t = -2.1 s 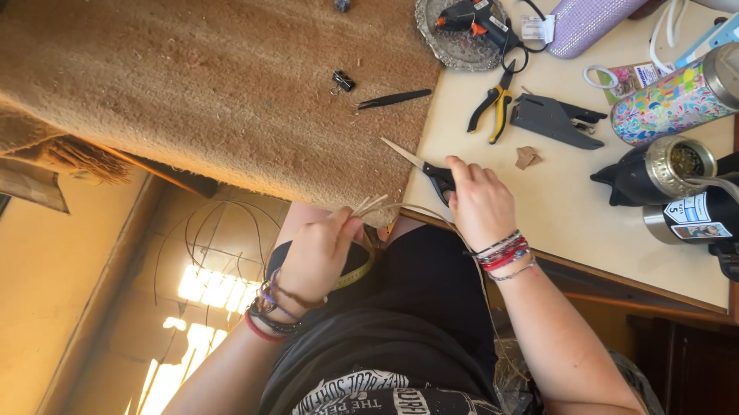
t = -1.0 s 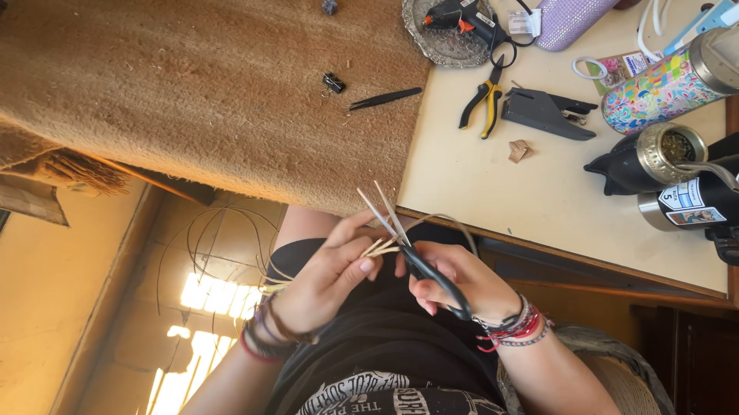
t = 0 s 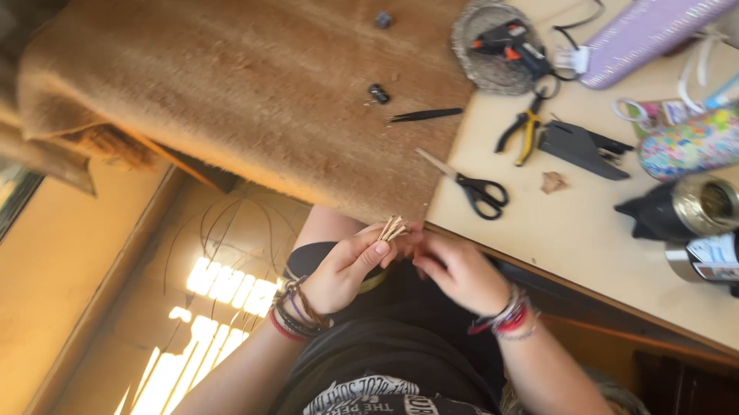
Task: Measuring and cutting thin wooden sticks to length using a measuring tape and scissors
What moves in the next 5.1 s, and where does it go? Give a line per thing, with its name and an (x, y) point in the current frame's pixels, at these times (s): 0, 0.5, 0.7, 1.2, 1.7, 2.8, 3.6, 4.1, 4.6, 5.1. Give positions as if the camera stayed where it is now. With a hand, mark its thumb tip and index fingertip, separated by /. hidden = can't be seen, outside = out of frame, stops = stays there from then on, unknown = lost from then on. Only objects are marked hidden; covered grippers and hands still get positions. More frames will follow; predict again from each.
yellow measuring tape: (372, 282) (372, 282) (372, 282) (398, 289) (436, 310) (459, 337) (447, 305) (458, 365) (408, 328) (389, 306)
bunch of thin wooden sticks: (389, 232) (125, 314) (95, 312) hidden hidden hidden hidden hidden hidden hidden
long thin flexible wooden stick: (416, 240) (311, 273) (308, 271) (370, 298) hidden (523, 310) (557, 342) (497, 303) (448, 319) (393, 309)
left hand: (390, 243)/(387, 273) (215, 266)/(204, 256) (269, 276)/(264, 249) (360, 312)/(353, 304) (390, 311)/(383, 306) (473, 340)/(482, 326) (422, 273)/(427, 268) (499, 343)/(527, 334) (438, 327)/(460, 310) (393, 321)/(386, 298)
right hand: (414, 255)/(411, 247) (336, 283)/(323, 277) (335, 283)/(321, 272) (374, 301)/(377, 302) (535, 321)/(530, 333) (546, 329)/(528, 317) (577, 360)/(567, 357) (515, 318)/(509, 319) (464, 336)/(459, 340) (421, 323)/(414, 336)

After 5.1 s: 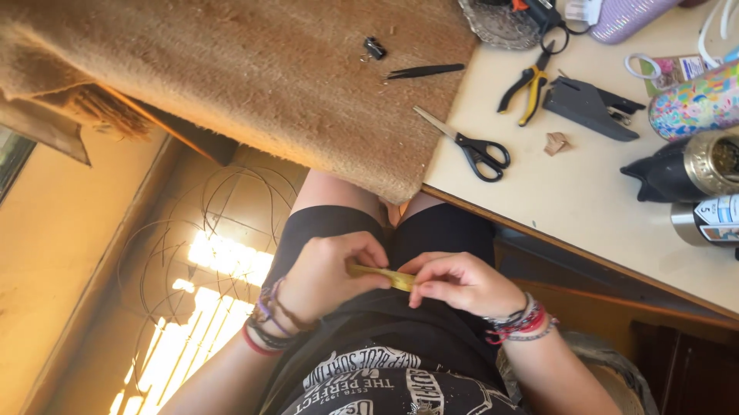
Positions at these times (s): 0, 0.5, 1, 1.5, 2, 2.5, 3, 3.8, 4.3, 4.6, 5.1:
yellow measuring tape: (390, 278) (356, 257) (375, 246) (384, 223) (412, 231) (429, 252) (404, 241) (423, 254) (447, 245) (461, 247) (474, 250)
long thin flexible wooden stick: (390, 273) (377, 256) (385, 247) (375, 223) (381, 241) (301, 237) (381, 245) (306, 261) (419, 264) (422, 262) (427, 261)
left hand: (390, 285)/(383, 262) (380, 269)/(374, 230) (366, 238)/(360, 221) (253, 169)/(241, 157) (300, 191)/(278, 166) (416, 251)/(399, 249) (299, 222)/(283, 222) (415, 270)/(401, 269) (348, 254)/(334, 257) (336, 249)/(326, 253) (325, 244)/(322, 247)
right hand: (418, 286)/(411, 300) (394, 274)/(388, 284) (407, 267)/(392, 253) (488, 281)/(476, 278) (449, 259)/(446, 262) (417, 258)/(414, 261) (498, 269)/(490, 273) (441, 276)/(434, 276) (504, 282)/(498, 281) (514, 283)/(509, 285) (542, 290)/(538, 294)

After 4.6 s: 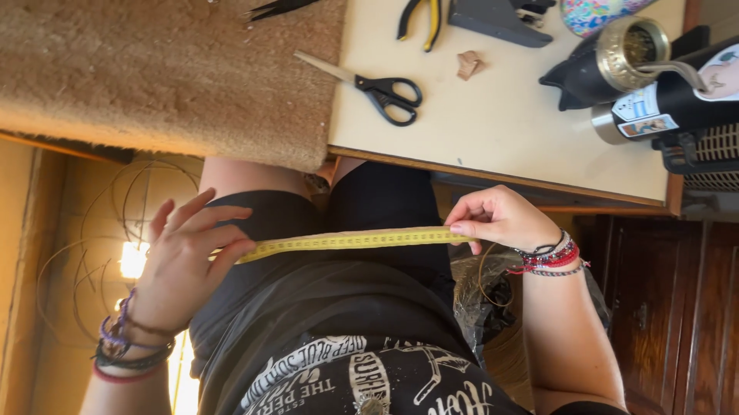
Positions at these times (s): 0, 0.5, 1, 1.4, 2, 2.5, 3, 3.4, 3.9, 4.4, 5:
yellow measuring tape: (352, 240) (364, 236) (363, 234) (357, 237) (320, 267) stops
long thin flexible wooden stick: (352, 233) (359, 229) (355, 228) (350, 231) (401, 230) (368, 205) (334, 271) (333, 278) (330, 208) (388, 267) (411, 196)
left hand: (252, 244)/(243, 250) (239, 240)/(237, 244) (210, 240)/(206, 244) (206, 245)/(203, 246) (379, 234)/(367, 220) (360, 210)/(378, 227) (349, 218)/(351, 216) (331, 216)/(333, 182) (254, 160)/(276, 158) (334, 214)/(303, 190) (167, 219)/(178, 210)
right hand: (452, 230)/(448, 232) (481, 228)/(478, 233) (498, 230)/(492, 236) (492, 228)/(488, 233) (434, 229)/(426, 227) (379, 208)/(366, 228) (359, 211)/(333, 223) (361, 206)/(339, 221) (383, 228)/(373, 247) (417, 247)/(414, 257) (472, 212)/(461, 222)

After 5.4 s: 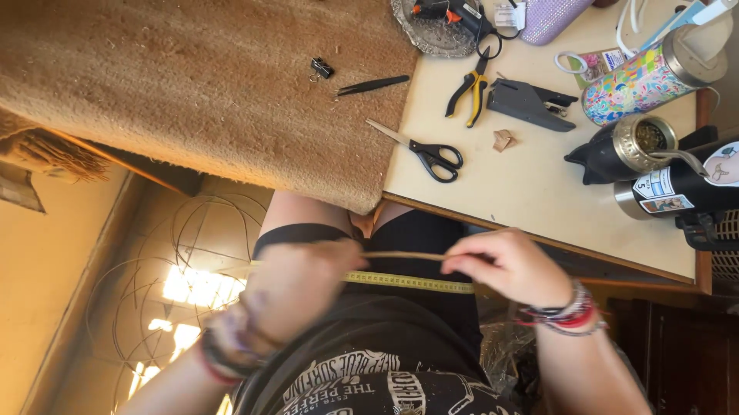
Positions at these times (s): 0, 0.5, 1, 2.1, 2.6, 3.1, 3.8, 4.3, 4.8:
yellow measuring tape: (383, 280) (383, 280) (383, 280) (375, 279) (436, 294) (414, 279) (417, 259) (413, 262) (401, 241)
long thin flexible wooden stick: (402, 255) (382, 262) (369, 243) (340, 234) (369, 232) (359, 231) (367, 222) (346, 233) (390, 233)
left hand: (357, 260)/(344, 272) (382, 287)/(367, 219) (344, 251)/(336, 261) (361, 264)/(355, 262) (420, 294)/(417, 294) (424, 289)/(415, 282) (414, 268)/(411, 255) (412, 250)/(416, 265) (326, 207)/(330, 218)
right hand: (451, 262)/(440, 269) (415, 262)/(409, 268) (400, 239)/(389, 240) (424, 253)/(419, 254) (445, 258)/(442, 269) (435, 256)/(432, 265) (437, 250)/(428, 251) (421, 253)/(410, 238) (483, 261)/(472, 261)

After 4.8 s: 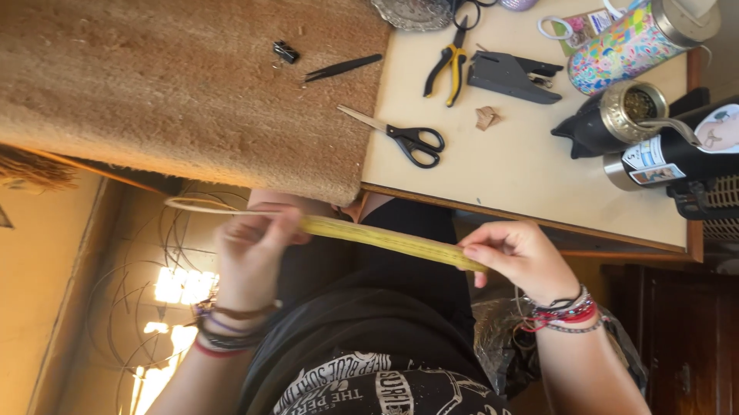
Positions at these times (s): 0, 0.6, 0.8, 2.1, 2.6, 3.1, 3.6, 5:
black-handled scissors: (391, 131) (391, 131) (391, 131) (391, 131) (391, 131) (391, 131) (391, 131) (391, 247)
yellow measuring tape: (381, 239) (419, 251) (413, 267) (407, 256) (407, 248) (398, 239) (418, 202) (418, 202)
long thin flexible wooden stick: (369, 231) (354, 234) (288, 242) (400, 251) (399, 244) (381, 243) (384, 261) (406, 218)
left hand: (298, 210)/(304, 220) (309, 219)/(284, 240) (406, 261)/(399, 245) (325, 239)/(315, 236) (329, 237)/(317, 236) (338, 227)/(335, 215) (382, 262)/(376, 270) (361, 225)/(363, 227)
right hand: (469, 252)/(458, 253) (455, 259)/(448, 257) (425, 265)/(421, 262) (478, 264)/(469, 263) (477, 256)/(468, 254) (456, 254)/(448, 252) (392, 263)/(391, 264) (389, 296)/(377, 264)

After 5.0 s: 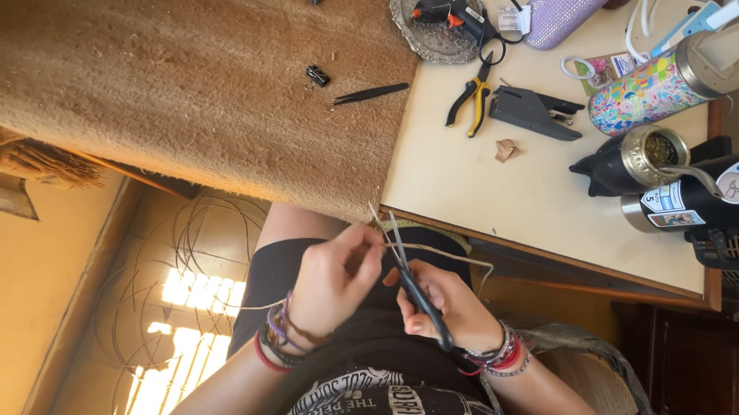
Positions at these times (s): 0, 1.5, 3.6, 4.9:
black-handled scissors: (406, 277) (414, 168) stops
long thin flexible wooden stick: (421, 248) (385, 311) (319, 304) (421, 321)
left hand: (377, 251)/(378, 253) (386, 251)/(401, 255) (424, 305)/(409, 256) (430, 340)/(415, 271)
right hand: (400, 324)/(389, 290) (415, 261)/(395, 261) (445, 315)/(454, 329) (443, 324)/(447, 327)

